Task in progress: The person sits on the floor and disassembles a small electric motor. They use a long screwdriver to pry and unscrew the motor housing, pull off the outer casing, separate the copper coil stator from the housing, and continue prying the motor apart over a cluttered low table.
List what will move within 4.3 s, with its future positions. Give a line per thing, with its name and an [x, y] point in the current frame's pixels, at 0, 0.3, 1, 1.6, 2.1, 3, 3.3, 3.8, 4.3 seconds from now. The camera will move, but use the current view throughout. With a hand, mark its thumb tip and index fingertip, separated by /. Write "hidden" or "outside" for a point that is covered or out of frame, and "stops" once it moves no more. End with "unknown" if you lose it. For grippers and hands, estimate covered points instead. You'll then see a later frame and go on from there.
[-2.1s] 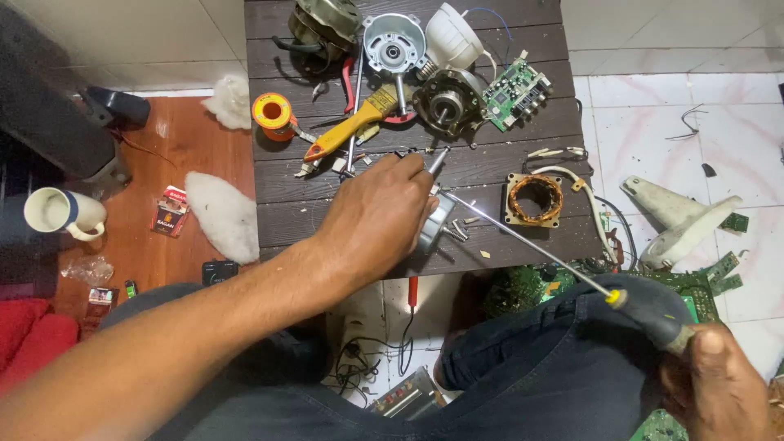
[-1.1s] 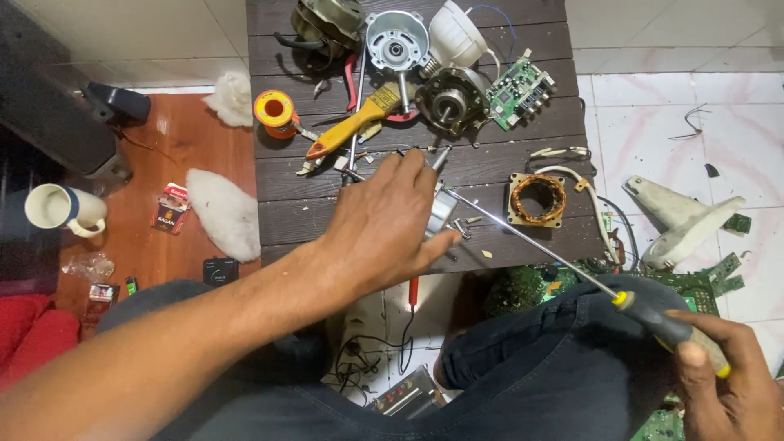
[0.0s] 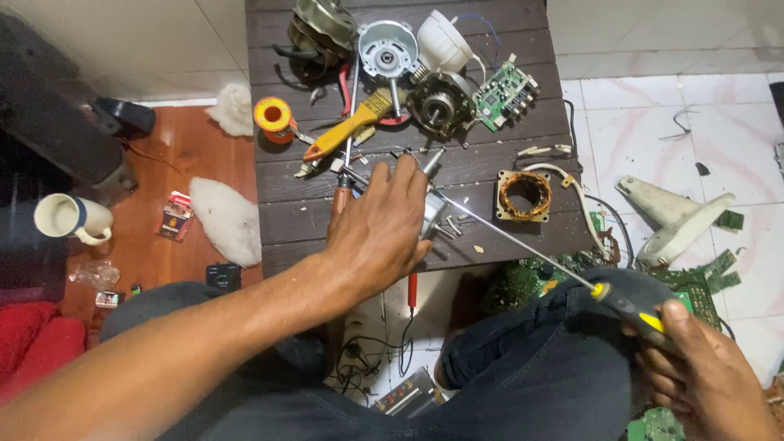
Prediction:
long screwdriver with black and yellow handle: [578, 278] [584, 277] [574, 276] [580, 284] [562, 285] [579, 286] [567, 282] [576, 289] [569, 286]
right hand: [677, 302]/[630, 331] [670, 348]/[688, 315] [677, 307]/[649, 324] [653, 346]/[676, 320] [658, 328]/[618, 353] [660, 349]/[661, 332] [654, 324]/[630, 351] [630, 333]/[622, 321] [627, 316]/[608, 324]

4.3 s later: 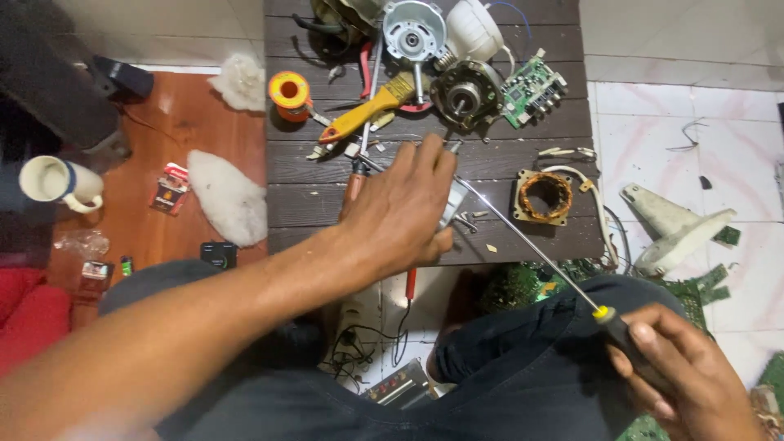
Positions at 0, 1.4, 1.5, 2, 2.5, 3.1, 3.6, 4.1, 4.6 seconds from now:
long screwdriver with black and yellow handle: [583, 296] [648, 308] [651, 313] [655, 317] [617, 307] [574, 303] [618, 281] [640, 274] [647, 262]
silver electric motor with shaft: [448, 197] [443, 165] [448, 140] [411, 162] [415, 173] [416, 175] [419, 154] [424, 158] [423, 162]
left hand: [441, 229]/[433, 178] [449, 181]/[434, 129] [447, 166]/[435, 96] [420, 158]/[403, 129] [443, 157]/[420, 124] [417, 108]/[421, 127] [409, 146]/[408, 141] [409, 150]/[414, 139] [405, 152]/[413, 134]
right hand: [642, 333]/[620, 339] [686, 380]/[676, 348] [687, 382]/[674, 351] [690, 386]/[677, 356] [665, 371]/[647, 341] [637, 359]/[619, 324] [684, 345]/[688, 303] [728, 324]/[700, 286] [748, 314]/[724, 272]

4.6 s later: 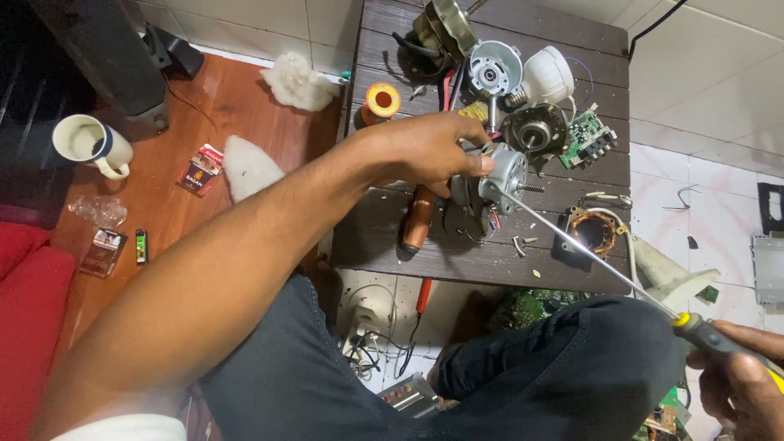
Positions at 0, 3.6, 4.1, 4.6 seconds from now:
long screwdriver with black and yellow handle: [658, 304] [648, 281] [642, 272] [641, 285]
left hand: [487, 165]/[485, 152] [480, 176]/[487, 171] [471, 175]/[451, 154] [474, 173]/[443, 186]
right hand: [746, 359]/[724, 321] [730, 348]/[726, 307] [750, 298]/[723, 287] [718, 336]/[725, 288]

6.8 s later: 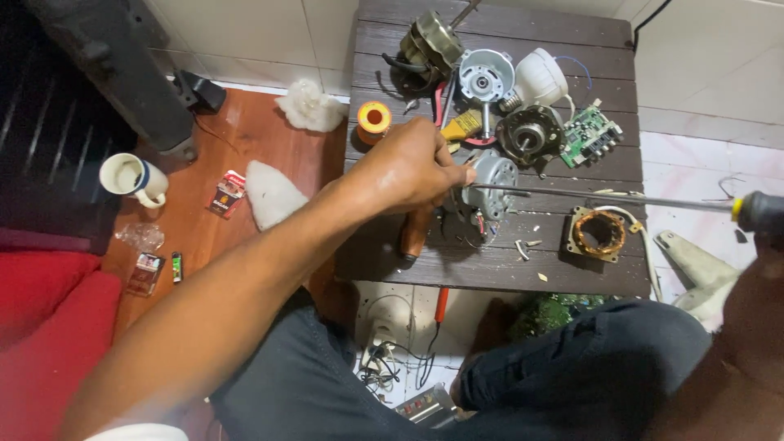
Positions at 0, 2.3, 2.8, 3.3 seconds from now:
long screwdriver with black and yellow handle: [701, 206] [681, 189] [686, 201] [678, 188]
right hand: [775, 217]/[761, 210] outside/[754, 188] outside/[768, 199] outside/[775, 154]

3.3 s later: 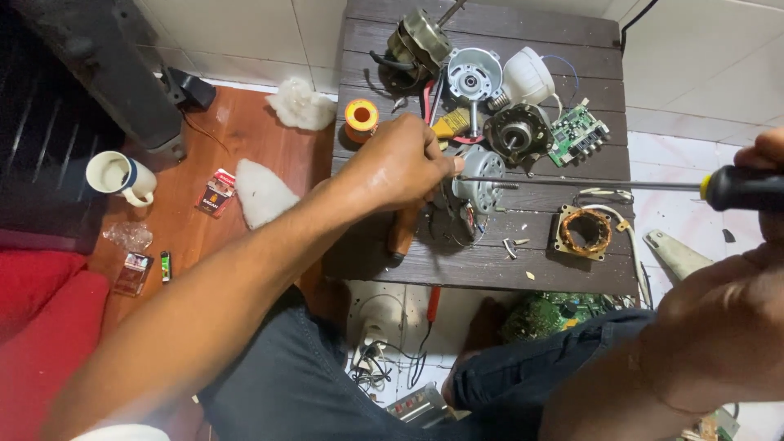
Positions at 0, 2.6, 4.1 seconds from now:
long screwdriver with black and yellow handle: [674, 186] [773, 246] [670, 238]
silver electric motor with shaft: [473, 180] [483, 155] [484, 212]
left hand: [453, 165]/[431, 184] [482, 184]/[472, 137] [478, 214]/[483, 174]
right hand: outside/[774, 151] outside outside/[778, 204]

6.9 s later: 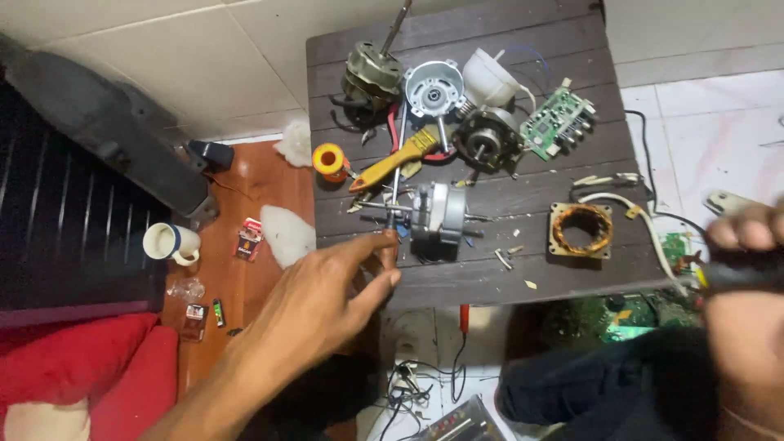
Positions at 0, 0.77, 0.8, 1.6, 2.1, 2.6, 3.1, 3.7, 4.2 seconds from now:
long screwdriver with black and yellow handle: [668, 284] [637, 253] [635, 251] [623, 249] [617, 253] [618, 252] [603, 251] stops
silver electric motor with shaft: [437, 214] [408, 251] [409, 251] [409, 241] stops
left hand: [386, 282]/[389, 251] [414, 290]/[379, 241] [414, 289]/[378, 242] [407, 268]/[371, 248] [408, 270]/[378, 255] [412, 274]/[378, 256] [410, 271]/[372, 252] [400, 273]/[375, 255] [393, 274]/[371, 255]
right hand: outside [778, 243]/[771, 227] [778, 240]/[770, 225] [757, 240]/[754, 225] [745, 245]/[742, 229] [743, 242]/[741, 230] [734, 226]/[723, 222] [732, 229]/[715, 228] [691, 251]/[696, 228]

